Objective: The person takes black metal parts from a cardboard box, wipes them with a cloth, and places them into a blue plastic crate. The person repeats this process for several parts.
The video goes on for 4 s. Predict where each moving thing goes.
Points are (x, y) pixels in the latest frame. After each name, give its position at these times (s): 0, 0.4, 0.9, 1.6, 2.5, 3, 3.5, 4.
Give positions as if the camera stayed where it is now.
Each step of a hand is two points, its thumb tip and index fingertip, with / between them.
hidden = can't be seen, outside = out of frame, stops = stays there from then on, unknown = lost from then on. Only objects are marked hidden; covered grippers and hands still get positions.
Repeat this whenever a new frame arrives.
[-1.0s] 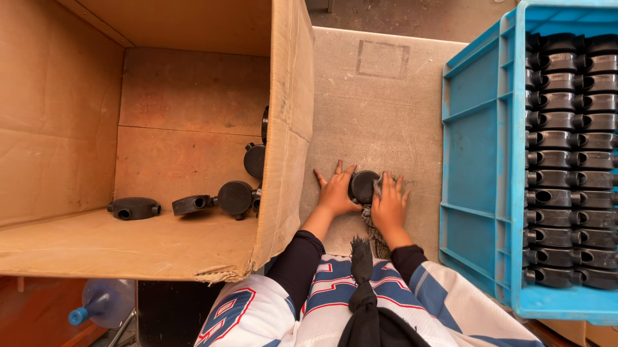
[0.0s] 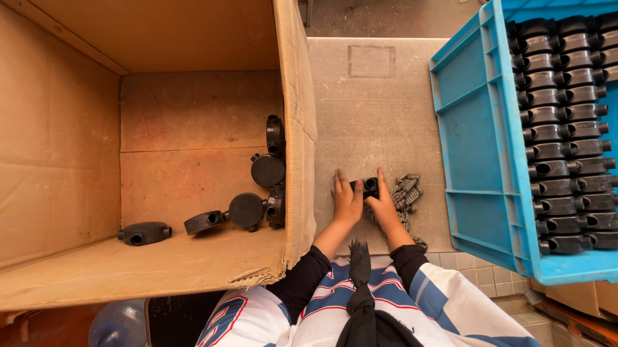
round black metal part: (365, 188) (439, 155) outside outside (608, 94) outside hidden hidden
left hand: (360, 179)/(341, 169) (443, 167)/(410, 121) outside (604, 116)/outside (599, 119)/(601, 90) outside (427, 48)/outside (212, 218)/(198, 152)
right hand: (366, 199)/(377, 165) (429, 178)/(464, 132) outside outside (585, 130)/outside outside (484, 65)/(490, 11) (225, 189)/(169, 143)

